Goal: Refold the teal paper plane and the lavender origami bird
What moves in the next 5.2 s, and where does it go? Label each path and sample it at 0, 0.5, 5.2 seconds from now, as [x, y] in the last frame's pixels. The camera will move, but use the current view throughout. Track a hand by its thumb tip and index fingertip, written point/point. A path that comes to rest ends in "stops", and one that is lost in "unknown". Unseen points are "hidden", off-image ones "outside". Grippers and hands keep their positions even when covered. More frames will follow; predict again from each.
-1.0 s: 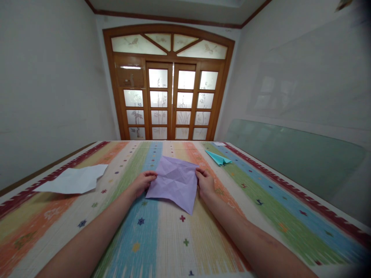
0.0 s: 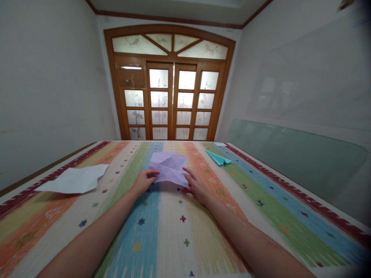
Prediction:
lavender origami paper: [169, 168] [167, 168] [64, 179]
left hand: [157, 179]/[159, 173] [157, 179]/[160, 174] [33, 176]/[12, 178]
right hand: [186, 175]/[183, 168] [183, 178]/[179, 178] [188, 179]/[183, 178]

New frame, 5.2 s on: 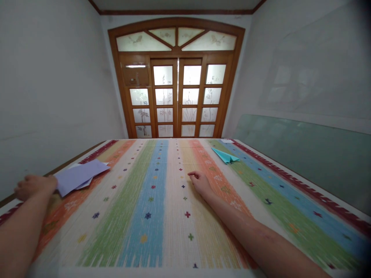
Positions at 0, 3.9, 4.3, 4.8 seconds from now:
right hand: [192, 177]/[188, 175] [223, 168]/[223, 168] stops

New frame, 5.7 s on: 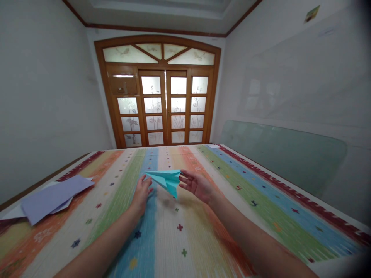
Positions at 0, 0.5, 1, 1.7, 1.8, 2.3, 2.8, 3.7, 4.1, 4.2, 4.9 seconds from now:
teal paper plane sheet: [167, 181] [155, 189] [165, 188] [169, 192] [170, 192] [168, 195] [169, 196] [164, 202] [168, 204] [168, 202] [165, 206]
left hand: [152, 178]/[149, 175] [154, 189]/[144, 177] [163, 195]/[162, 181] [166, 201]/[165, 182] [165, 198]/[165, 182] [158, 189]/[157, 200] [160, 193]/[160, 185] [159, 188]/[155, 196] [159, 189]/[155, 197] [159, 189]/[156, 196] [158, 189]/[157, 190]
right hand: [187, 173]/[182, 172] [174, 189]/[171, 193] [169, 208]/[169, 182] [176, 196]/[173, 179] [176, 195]/[171, 182] [173, 201]/[175, 189] [181, 196]/[174, 183] [173, 211]/[168, 189] [178, 195]/[174, 187] [179, 193]/[175, 185] [177, 196]/[173, 192]

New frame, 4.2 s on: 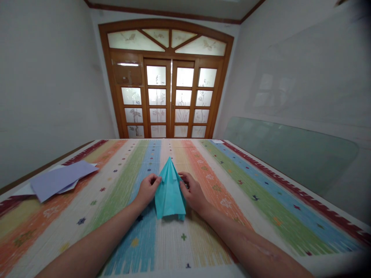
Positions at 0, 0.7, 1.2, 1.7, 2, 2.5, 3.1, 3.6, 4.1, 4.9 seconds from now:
teal paper plane sheet: [170, 191] [167, 194] [165, 195] [167, 196] [167, 197] [166, 200] [168, 198] [169, 198] [169, 198] [168, 195]
left hand: [161, 178]/[158, 185] [161, 178]/[159, 179] [158, 177]/[159, 180] [156, 175]/[158, 178] [154, 174]/[154, 176] [149, 169]/[148, 174] [152, 172]/[151, 175] [152, 176]/[151, 173] [152, 175]/[148, 176] [154, 176]/[156, 172]
right hand: [181, 183]/[178, 175] [179, 186]/[175, 182] [176, 186]/[177, 184] [179, 184]/[179, 184] [183, 182]/[181, 184] [191, 176]/[190, 178] [190, 176]/[191, 177] [190, 176]/[191, 178] [190, 178]/[191, 175] [185, 177]/[184, 176]

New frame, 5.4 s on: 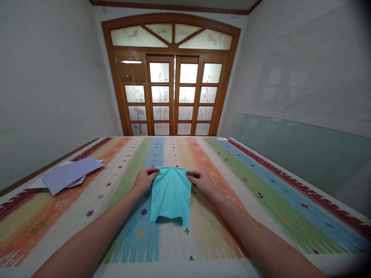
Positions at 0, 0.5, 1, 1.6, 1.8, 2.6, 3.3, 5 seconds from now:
teal paper plane sheet: [171, 194] [172, 198] [174, 196] [174, 194] [174, 194] [176, 188] [170, 184] hidden
left hand: [158, 173]/[160, 172] [156, 173]/[156, 171] [156, 173]/[157, 171] [158, 174]/[158, 170] [158, 174]/[158, 171] [157, 173]/[153, 166] [153, 171]/[149, 170] unknown
right hand: [188, 178]/[186, 174] [190, 178]/[189, 174] [192, 175]/[190, 171] [190, 178]/[188, 170] [190, 179]/[188, 172] [192, 175]/[191, 168] [198, 166]/[199, 162] [196, 171]/[195, 170]

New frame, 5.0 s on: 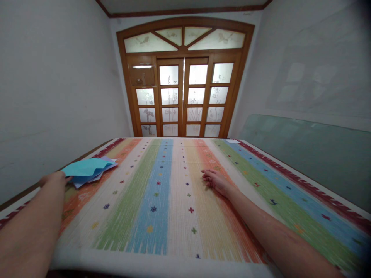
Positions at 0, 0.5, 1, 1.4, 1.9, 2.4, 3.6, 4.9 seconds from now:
teal paper plane sheet: hidden [93, 167] [85, 172] [85, 172] [85, 172] [85, 172] [85, 172] hidden
right hand: [204, 173]/[203, 172] [204, 174]/[202, 171] [208, 171]/[203, 169] [209, 171]/[203, 168] [206, 170]/[202, 171] [199, 182]/[196, 176] [200, 180]/[199, 174] [201, 180]/[199, 174]

